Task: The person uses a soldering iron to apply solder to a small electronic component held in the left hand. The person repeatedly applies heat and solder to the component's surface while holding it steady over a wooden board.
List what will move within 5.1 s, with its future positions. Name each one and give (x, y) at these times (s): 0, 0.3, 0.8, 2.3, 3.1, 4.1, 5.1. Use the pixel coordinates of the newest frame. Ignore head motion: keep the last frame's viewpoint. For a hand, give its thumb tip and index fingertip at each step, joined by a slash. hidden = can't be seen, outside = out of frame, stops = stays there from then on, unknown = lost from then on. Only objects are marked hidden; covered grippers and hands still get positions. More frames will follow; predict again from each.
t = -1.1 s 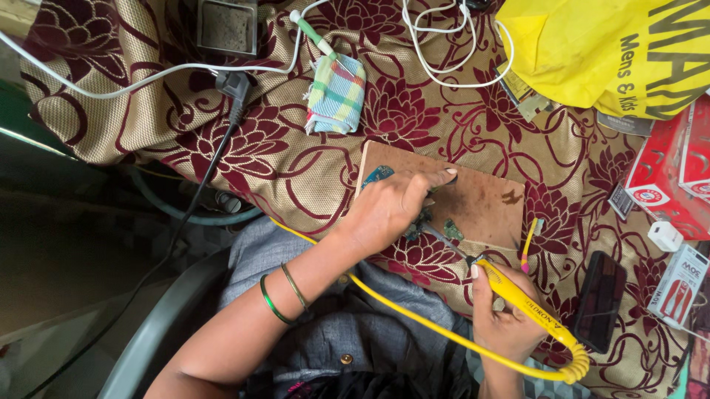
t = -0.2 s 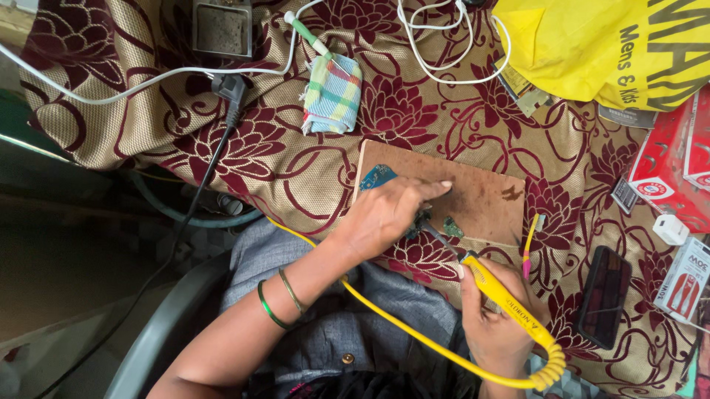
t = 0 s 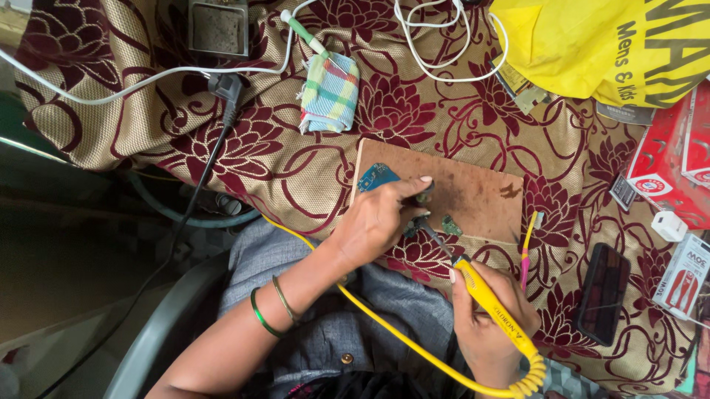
yellow soldering iron: (484, 296) (480, 293) (480, 293) (520, 266) (520, 228) (525, 278) (524, 289)
left hand: (422, 210)/(417, 182) (422, 220)/(419, 195) (425, 220)/(425, 194) (415, 221)/(429, 189) (421, 219)/(426, 189) (418, 217)/(421, 188) (418, 215)/(417, 191)
right hand: (457, 270)/(473, 264) (456, 269)/(471, 262) (455, 270)/(470, 262) (489, 251)/(497, 242) (485, 221)/(490, 217) (502, 261)/(514, 253) (505, 270)/(519, 262)

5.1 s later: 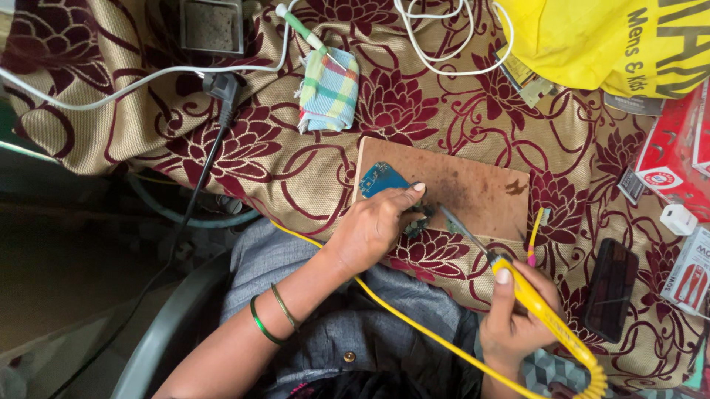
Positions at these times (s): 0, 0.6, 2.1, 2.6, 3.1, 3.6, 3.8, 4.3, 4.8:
yellow soldering iron: (524, 290) (508, 296) (510, 293) (511, 284) (527, 277) (523, 278) (526, 279) (522, 283) (518, 287)
right hand: (505, 270)/(519, 262) (491, 279)/(501, 270) (491, 274)/(503, 267) (485, 264)/(498, 255) (504, 260)/(514, 253) (501, 263)/(511, 255) (504, 262)/(515, 255) (499, 265)/(511, 259) (499, 271)/(511, 264)

